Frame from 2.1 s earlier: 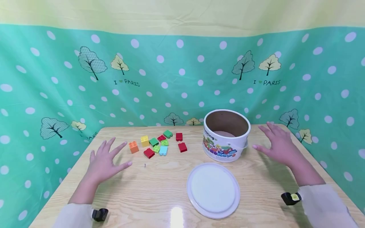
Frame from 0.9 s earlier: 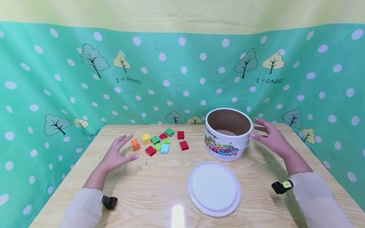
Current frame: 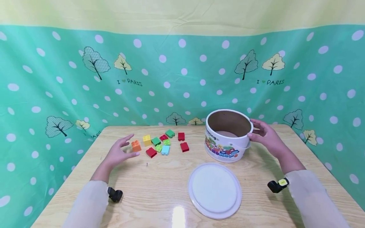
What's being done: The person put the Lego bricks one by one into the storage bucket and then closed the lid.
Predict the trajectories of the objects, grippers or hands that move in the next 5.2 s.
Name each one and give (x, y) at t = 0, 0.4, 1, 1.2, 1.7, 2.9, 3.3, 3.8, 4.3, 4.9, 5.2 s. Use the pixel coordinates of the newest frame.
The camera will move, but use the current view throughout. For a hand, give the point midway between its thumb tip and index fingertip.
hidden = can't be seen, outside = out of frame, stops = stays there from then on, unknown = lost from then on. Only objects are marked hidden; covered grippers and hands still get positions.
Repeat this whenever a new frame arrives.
orange toy brick: (136, 146) (136, 146) (138, 145) (138, 146) (140, 145) (161, 140) (173, 138) (184, 134) (196, 127) (202, 118) (208, 118)
left hand: (132, 144) (133, 143) (135, 145) (134, 146) (137, 145) (159, 140) (171, 138) (182, 134) (194, 126) (201, 117) (207, 116)

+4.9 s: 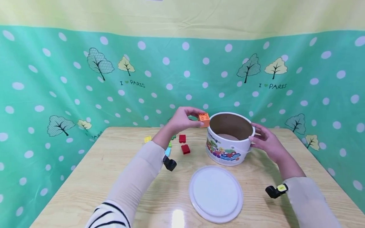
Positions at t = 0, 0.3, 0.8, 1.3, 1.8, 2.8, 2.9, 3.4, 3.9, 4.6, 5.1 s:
orange toy brick: (204, 120) (210, 120) (215, 118) (218, 117) (223, 118) hidden hidden hidden hidden hidden hidden
left hand: (203, 119) (209, 118) (214, 116) (216, 116) (222, 116) (215, 117) (214, 118) (210, 123) (202, 127) (191, 133) (180, 138)

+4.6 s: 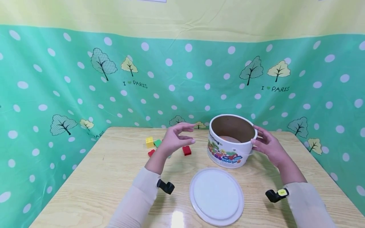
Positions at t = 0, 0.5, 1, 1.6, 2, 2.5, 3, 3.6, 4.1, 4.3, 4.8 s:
left hand: (193, 134) (182, 139) (169, 139) (155, 141) (147, 140) (144, 141) (142, 142) (144, 143) stops

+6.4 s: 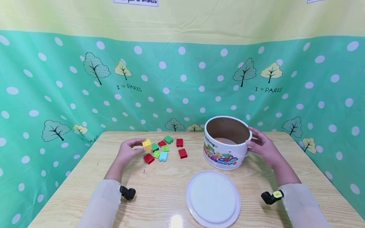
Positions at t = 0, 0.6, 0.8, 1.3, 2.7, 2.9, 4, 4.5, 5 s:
yellow toy brick: (147, 145) (154, 142) (157, 143) (166, 143) (192, 137) (195, 137) (210, 131) (215, 128) (220, 125)
left hand: (142, 145) (150, 143) (153, 143) (162, 143) (189, 138) (192, 137) (208, 130) (214, 128) (220, 126)

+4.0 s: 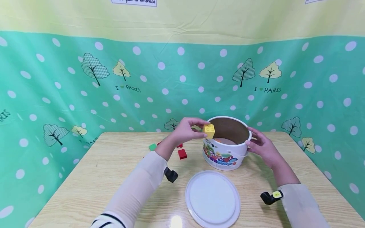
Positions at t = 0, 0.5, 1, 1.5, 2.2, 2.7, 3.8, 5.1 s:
yellow toy brick: (209, 131) (214, 128) (219, 126) hidden hidden hidden hidden hidden
left hand: (207, 130) (213, 128) (219, 126) (216, 124) (200, 127) (185, 134) (155, 142) (143, 155)

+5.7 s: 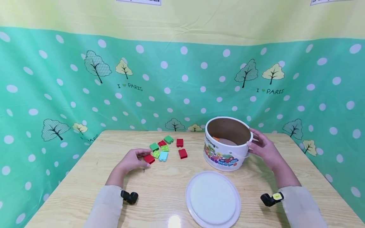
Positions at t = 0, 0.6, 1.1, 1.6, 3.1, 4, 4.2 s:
red toy brick: (149, 159) (152, 159) (153, 157) (156, 153) (172, 145) (183, 139) (186, 135)
left hand: (148, 160) (147, 160) (148, 158) (151, 155) (168, 146) (179, 139) (182, 137)

